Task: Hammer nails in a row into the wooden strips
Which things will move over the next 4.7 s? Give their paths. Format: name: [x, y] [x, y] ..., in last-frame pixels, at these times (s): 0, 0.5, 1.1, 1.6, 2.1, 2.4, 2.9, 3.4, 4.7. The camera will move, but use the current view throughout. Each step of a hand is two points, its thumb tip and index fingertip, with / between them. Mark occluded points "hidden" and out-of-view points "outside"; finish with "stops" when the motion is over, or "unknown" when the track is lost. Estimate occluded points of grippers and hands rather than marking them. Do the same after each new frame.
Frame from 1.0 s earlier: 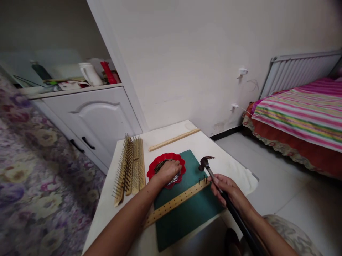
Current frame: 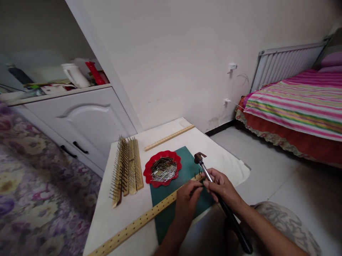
claw hammer with black handle: [219, 197] [224, 194] [224, 194] [222, 201] [222, 199] [218, 195] [214, 192] [215, 193] [217, 198]
metal nail: [201, 181] [194, 178] [195, 177] [196, 180] stops
left hand: [202, 189]/[205, 190] [195, 180]/[197, 181] [196, 179]/[198, 181] [195, 180]/[197, 183] [195, 181]/[198, 183] [178, 176]/[182, 177] [165, 165]/[167, 168] [164, 165]/[166, 166] [186, 183]/[187, 184]
right hand: [203, 182]/[204, 178] [210, 177]/[208, 175] [211, 179]/[209, 179] [209, 186]/[207, 191] [210, 184]/[207, 189] [207, 182]/[205, 187] [205, 181]/[203, 185] [205, 180]/[203, 185] [203, 185]/[203, 184]

